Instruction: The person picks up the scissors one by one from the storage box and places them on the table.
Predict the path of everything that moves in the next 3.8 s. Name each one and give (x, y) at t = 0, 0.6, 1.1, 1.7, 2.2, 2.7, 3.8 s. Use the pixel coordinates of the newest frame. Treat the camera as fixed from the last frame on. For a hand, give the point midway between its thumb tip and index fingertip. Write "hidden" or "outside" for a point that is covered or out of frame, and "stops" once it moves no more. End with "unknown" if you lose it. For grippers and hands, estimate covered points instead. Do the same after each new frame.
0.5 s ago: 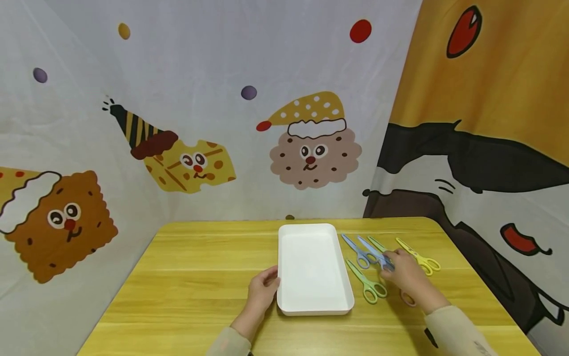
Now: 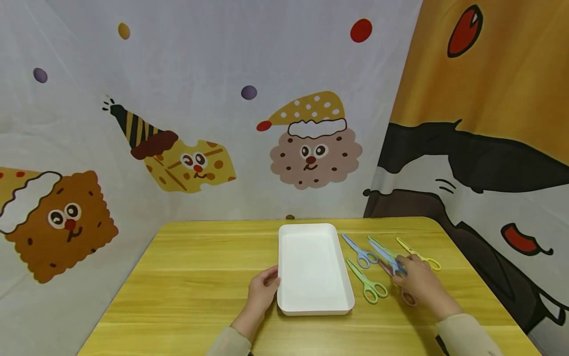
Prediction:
blue scissors: (389, 259) (406, 266) (418, 272) (430, 279) (433, 284) (434, 284) hidden
right hand: (397, 270) (414, 276) (426, 282) (439, 294) (443, 301) (444, 301) unknown

